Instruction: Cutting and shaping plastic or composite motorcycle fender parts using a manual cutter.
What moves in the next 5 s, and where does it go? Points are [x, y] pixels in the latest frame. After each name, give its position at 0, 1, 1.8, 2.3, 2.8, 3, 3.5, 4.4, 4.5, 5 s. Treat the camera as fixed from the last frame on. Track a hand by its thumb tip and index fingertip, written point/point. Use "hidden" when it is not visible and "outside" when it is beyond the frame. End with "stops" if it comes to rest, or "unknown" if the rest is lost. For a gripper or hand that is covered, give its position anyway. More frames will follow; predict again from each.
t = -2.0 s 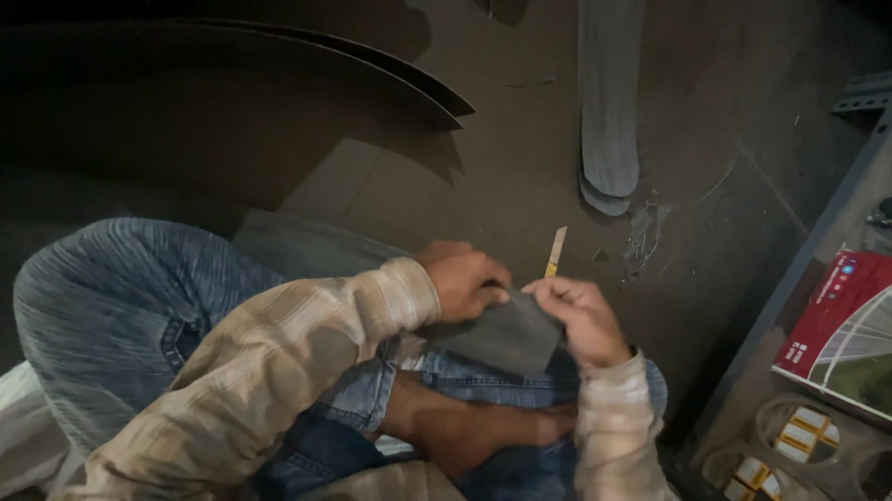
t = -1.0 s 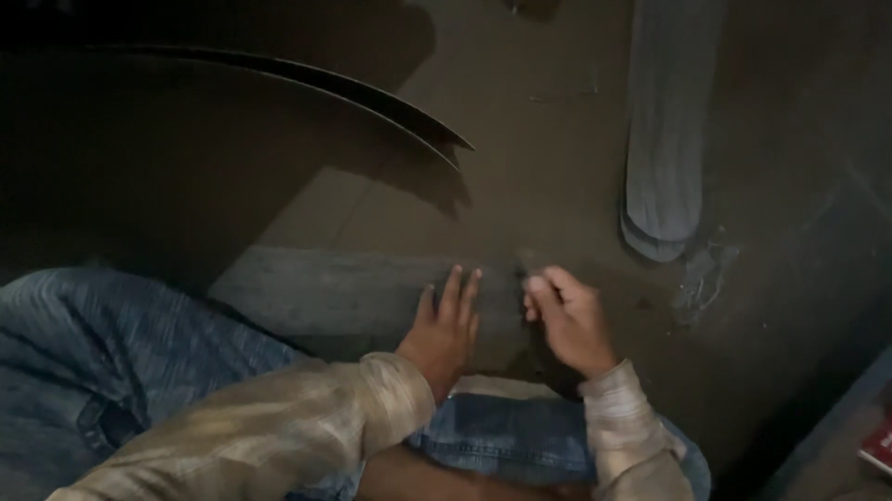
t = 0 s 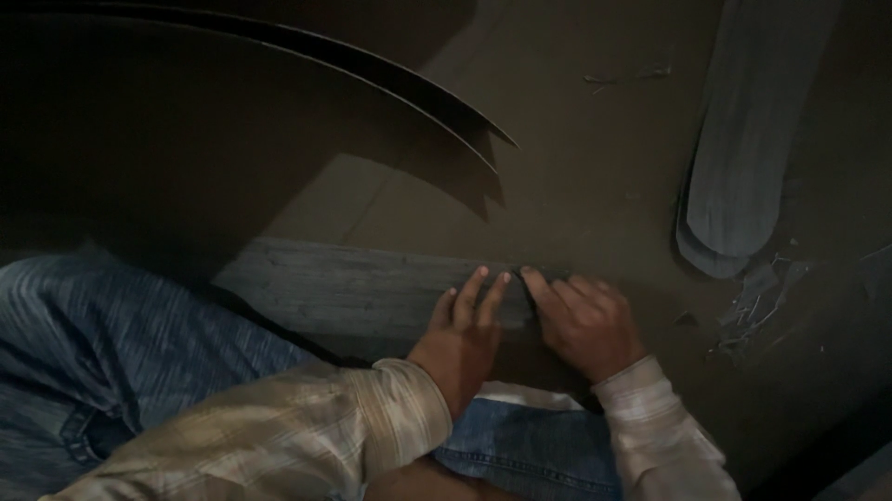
left hand: [480, 355]/[478, 321] [482, 354]/[487, 308] [480, 352]/[488, 306] [477, 355]/[486, 306] [479, 354]/[487, 305] [479, 355]/[484, 308] [471, 371]/[485, 309] [477, 350]/[502, 291] [479, 348]/[502, 292] [472, 358]/[501, 291]

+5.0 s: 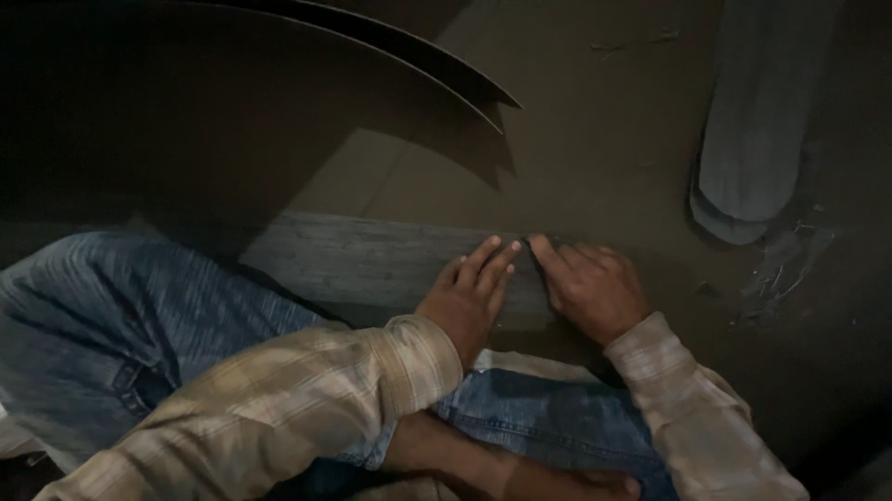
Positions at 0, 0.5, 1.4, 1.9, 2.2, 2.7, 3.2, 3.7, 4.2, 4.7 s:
long grey plastic strip: [354, 260] [356, 259] [359, 252] [361, 251] [363, 248] [363, 247] [369, 246] [374, 245] [380, 240] [387, 234]
yellow cutter blade: [531, 256] [537, 260] [550, 267] [553, 271] [552, 272] [551, 280] [549, 288] [546, 296] [546, 299] hidden
left hand: [478, 331]/[507, 265] [478, 333]/[509, 266] [480, 330]/[508, 262] [474, 331]/[510, 257] [484, 319]/[512, 254] [487, 316]/[515, 253] [483, 317]/[518, 253] [495, 303]/[519, 251] [503, 306]/[527, 249] [536, 308]/[534, 245]
right hand: [551, 266]/[538, 238] [553, 272]/[541, 241] [562, 278]/[555, 247] [560, 283]/[558, 255] [557, 284]/[559, 257] [551, 290]/[560, 264] [543, 300]/[559, 272] [541, 301]/[554, 282] [536, 306]/[551, 288] [531, 307]/[546, 301]

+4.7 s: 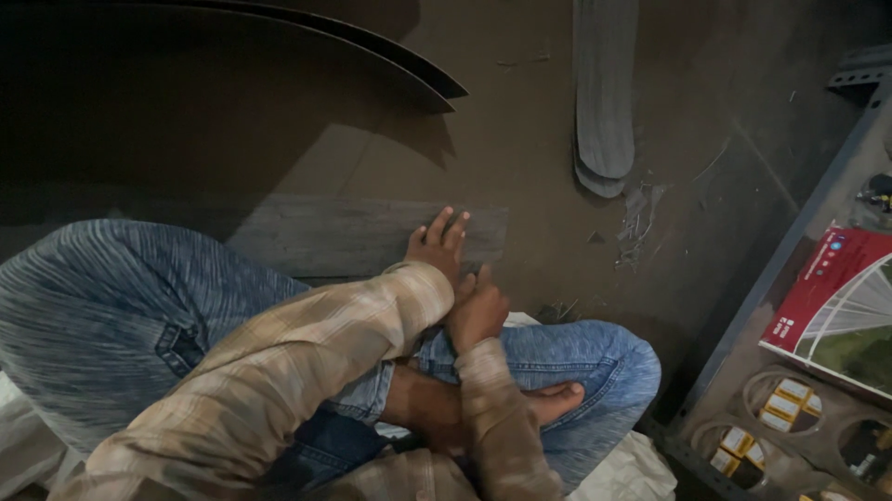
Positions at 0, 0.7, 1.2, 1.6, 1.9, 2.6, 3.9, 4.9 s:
long grey plastic strip: [332, 237] [338, 236] [346, 247] [358, 240] [429, 296] [463, 311] [440, 331] [415, 339]
left hand: [471, 279]/[460, 230] [468, 281]/[469, 230] [463, 258]/[472, 214] [511, 264]/[496, 231] [518, 260]/[504, 242] [535, 274]/[522, 252] [529, 306]/[522, 281] [548, 337]/[534, 321]
right hand: [467, 276]/[477, 272] [456, 286]/[465, 284] [538, 299]/[553, 288] [498, 303]/[567, 290] [517, 299]/[583, 284] [534, 311]/[633, 310] [530, 316]/[552, 299] [567, 362]/[559, 326]

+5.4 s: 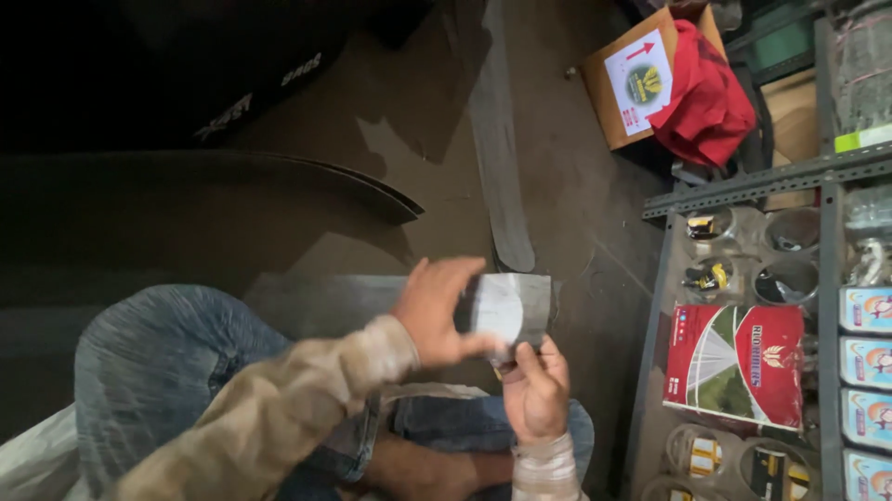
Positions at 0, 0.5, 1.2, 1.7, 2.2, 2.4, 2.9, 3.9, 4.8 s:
long grey plastic strip: [341, 306] [334, 312] [337, 313] [336, 310] [335, 305] [338, 306] [339, 288] [358, 284] [324, 297]
left hand: [497, 339]/[475, 258] [463, 373]/[479, 291] [460, 361]/[473, 300] [459, 371]/[477, 308] [455, 380]/[477, 321] [454, 379]/[477, 330] [442, 395]/[476, 345] [453, 434]/[478, 342] [474, 367]/[470, 350]
right hand: [519, 347]/[512, 334] [505, 358]/[507, 313] [489, 354]/[476, 340] [478, 359]/[475, 341] [492, 373]/[471, 345] [488, 365]/[470, 344] [492, 382]/[475, 359] [532, 412]/[506, 376] [474, 376]/[498, 342]

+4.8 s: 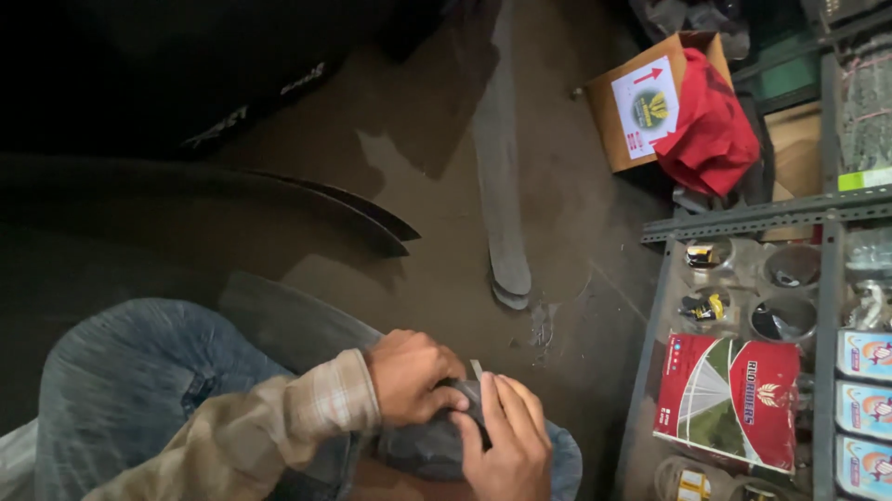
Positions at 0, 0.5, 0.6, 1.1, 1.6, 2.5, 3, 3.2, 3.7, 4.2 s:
left hand: [460, 405]/[458, 386] [464, 397]/[468, 389] [464, 401]/[472, 390] [466, 401]/[472, 391] [469, 400]/[481, 386] [462, 374]/[470, 364] [449, 369]/[447, 367] [446, 362]/[439, 359] [439, 349]/[441, 345] [446, 352]/[444, 344]
right hand: [461, 413]/[487, 379] [473, 409]/[492, 380] [474, 402]/[491, 379] [480, 401]/[488, 394] [486, 400]/[499, 390] [485, 391]/[493, 379] [460, 390]/[462, 380] [457, 387]/[459, 373] [457, 363]/[461, 349] [471, 363]/[477, 350]

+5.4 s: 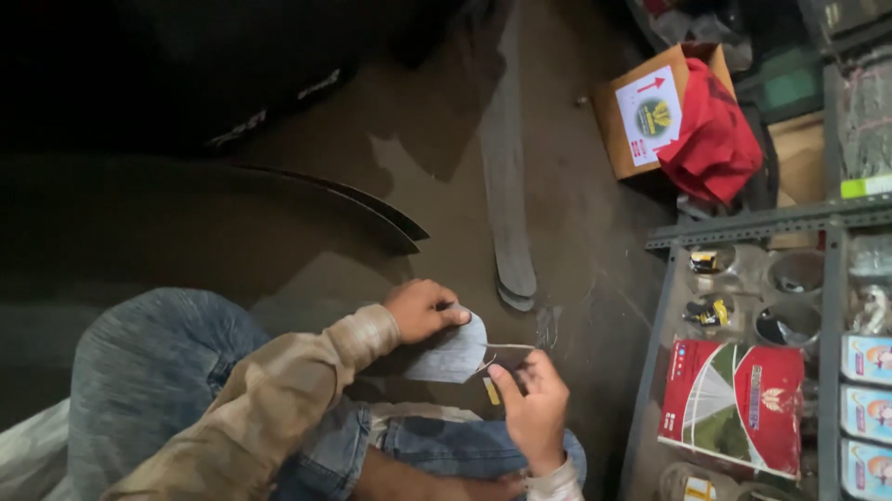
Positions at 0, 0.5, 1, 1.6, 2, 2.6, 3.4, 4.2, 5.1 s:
long grey plastic strip: [314, 320] [311, 319] [286, 322] [280, 325] [288, 320] [296, 324] [302, 320] [308, 333] [303, 331]
yellow cutter blade: [491, 388] [491, 388] [486, 374] [436, 324] [474, 263] [471, 272] [492, 317] [459, 324] [466, 368]
small grey plastic offcut: [510, 356] [525, 391] [577, 330] [577, 330] [577, 330] [577, 330] [577, 330] [577, 330] hidden
left hand: [467, 318]/[452, 315] [452, 291]/[437, 302] [423, 269]/[426, 289] [437, 273]/[437, 297] [445, 281]/[441, 309] [451, 283]/[433, 316] [455, 290]/[434, 325] [455, 307]/[450, 304] [439, 312]/[438, 308]
right hand: [491, 367]/[498, 361] [494, 392]/[505, 382] [485, 387]/[495, 385] [436, 332]/[440, 325] [479, 291]/[483, 288] [478, 301]/[482, 297] [486, 331]/[485, 327] [460, 333]/[454, 332] [471, 360]/[468, 353]

